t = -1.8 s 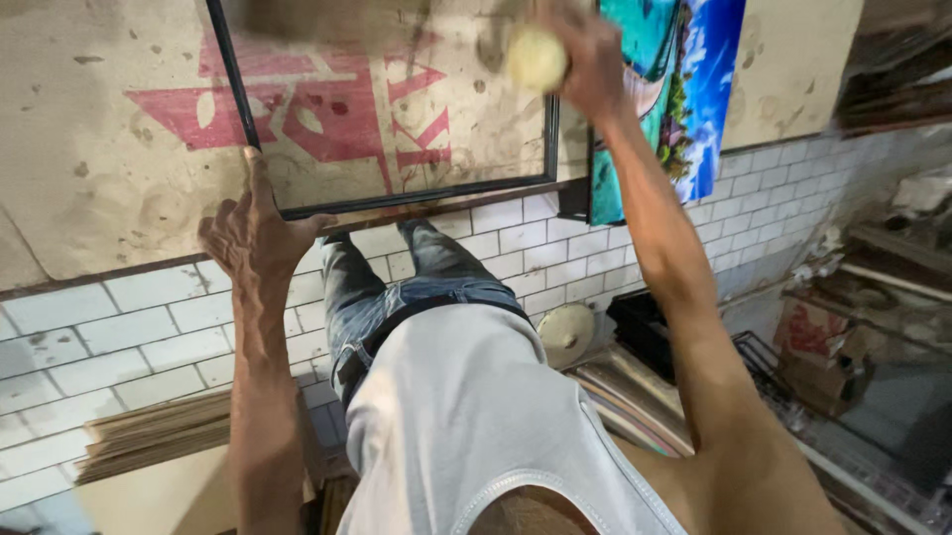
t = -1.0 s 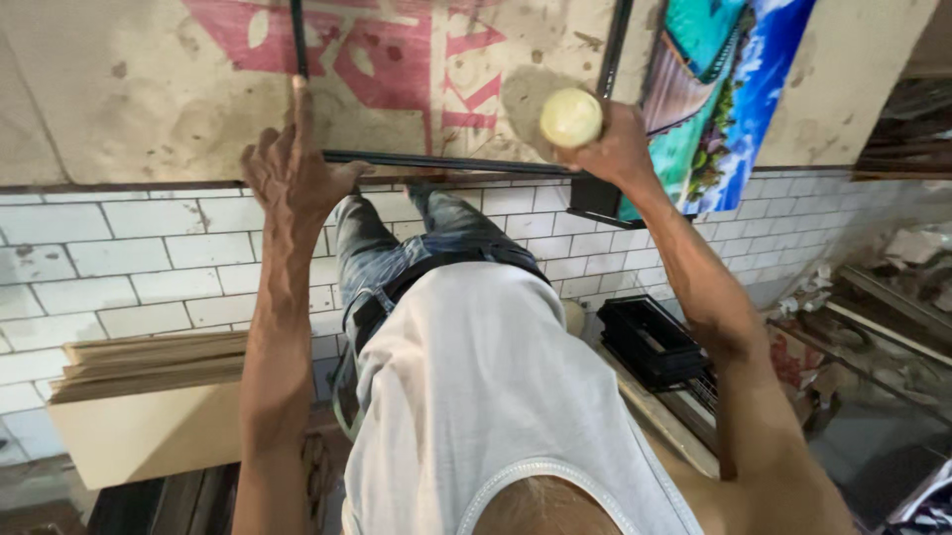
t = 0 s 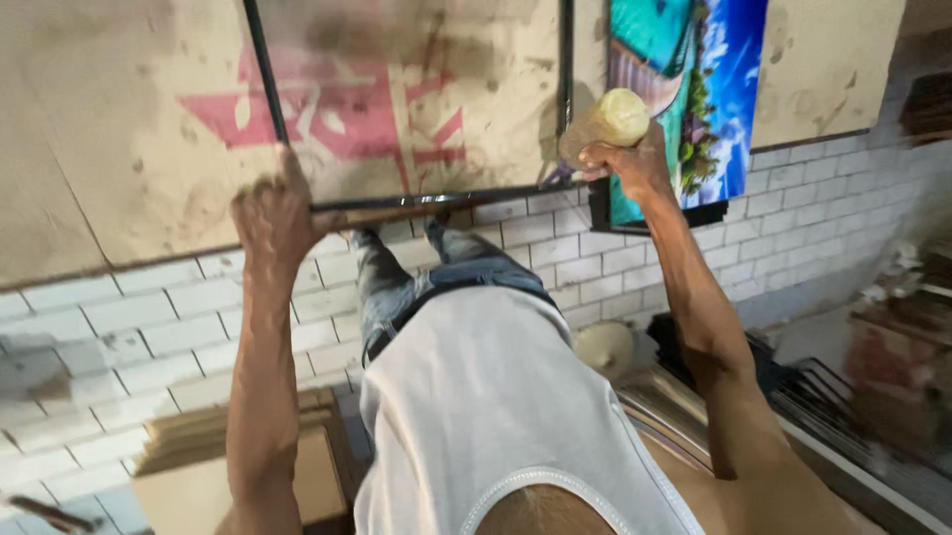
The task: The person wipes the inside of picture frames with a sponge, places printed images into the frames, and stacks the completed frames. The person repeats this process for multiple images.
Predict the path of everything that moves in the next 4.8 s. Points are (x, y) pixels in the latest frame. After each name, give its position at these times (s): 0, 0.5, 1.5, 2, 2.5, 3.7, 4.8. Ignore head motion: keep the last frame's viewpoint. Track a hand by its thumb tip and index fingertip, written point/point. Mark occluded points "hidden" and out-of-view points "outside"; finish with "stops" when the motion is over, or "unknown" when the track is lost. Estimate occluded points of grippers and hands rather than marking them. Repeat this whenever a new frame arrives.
glue squeeze bottle: (602, 128) outside outside stops
tropical beach print: (684, 97) (684, 97) (657, 97) (660, 97) (681, 112) (415, 78) (420, 79)
left hand: (340, 218)/(277, 141) (324, 216)/(256, 171) (616, 221)/(648, 203) (616, 223)/(653, 205) (615, 240)/(653, 201) (304, 102)/(243, 32) (329, 178)/(279, 150)
right hand: (585, 148)/(590, 129) outside (738, 195)/(742, 180) (756, 187)/(753, 185) (733, 203)/(734, 189) (555, 98)/(573, 66) (554, 162)/(571, 136)

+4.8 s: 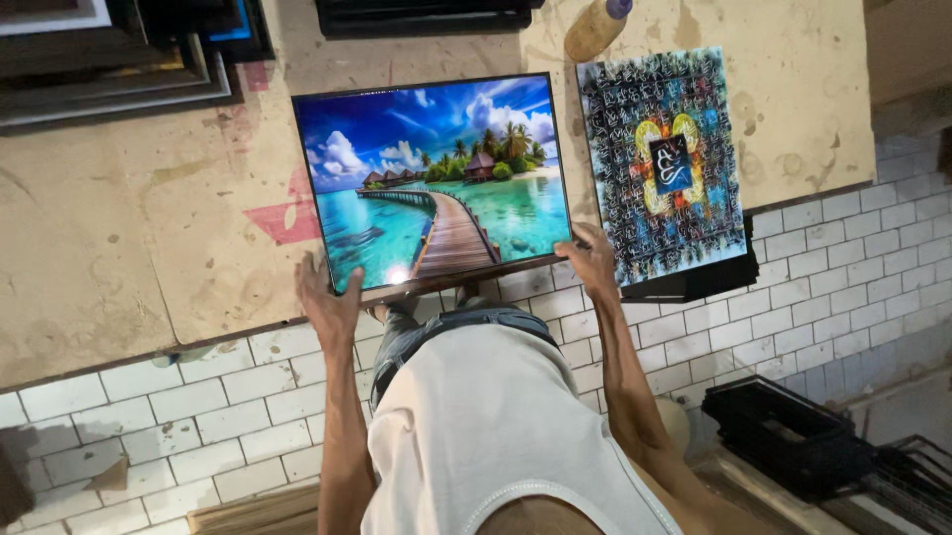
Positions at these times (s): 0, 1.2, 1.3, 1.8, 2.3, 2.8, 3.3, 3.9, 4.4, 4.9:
glue squeeze bottle: (597, 28) (597, 28) (597, 28) (597, 28) (597, 28) (597, 28) (597, 28) (597, 28) (600, 20) (750, 87)
black picture frame: (434, 184) (440, 169) (423, 144) outside outside outside outside outside hidden hidden
tropical beach print: (434, 183) (439, 165) (422, 139) outside outside outside outside outside hidden hidden
left hand: (360, 267)/(320, 248) (328, 296)/(297, 262) (312, 303)/(274, 268) outside outside outside outside (356, 98)/(347, 86) outside (377, 98)/(389, 74)
right hand: (555, 239)/(570, 216) (571, 231)/(569, 193) (574, 203)/(569, 168) outside outside outside outside (590, 100)/(545, 99) (629, 5)/outside (768, 89)/(741, 55)

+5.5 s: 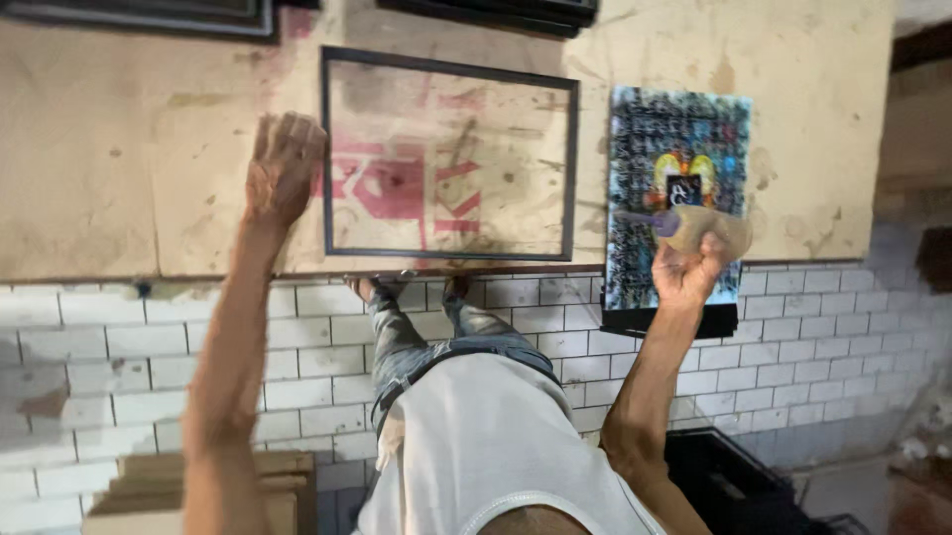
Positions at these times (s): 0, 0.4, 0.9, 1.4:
glue squeeze bottle: (699, 232) (677, 145) (407, 201) (377, 213)
black picture frame: (449, 155) (449, 153) (434, 164) (432, 166)
left hand: (318, 156)/(322, 130) (346, 224)/(324, 189) (369, 261)/(316, 199) (372, 266)/(314, 204)
right hand: (710, 234)/(702, 215) (661, 168)/(719, 106) (423, 216)/(426, 175) (391, 220)/(395, 190)

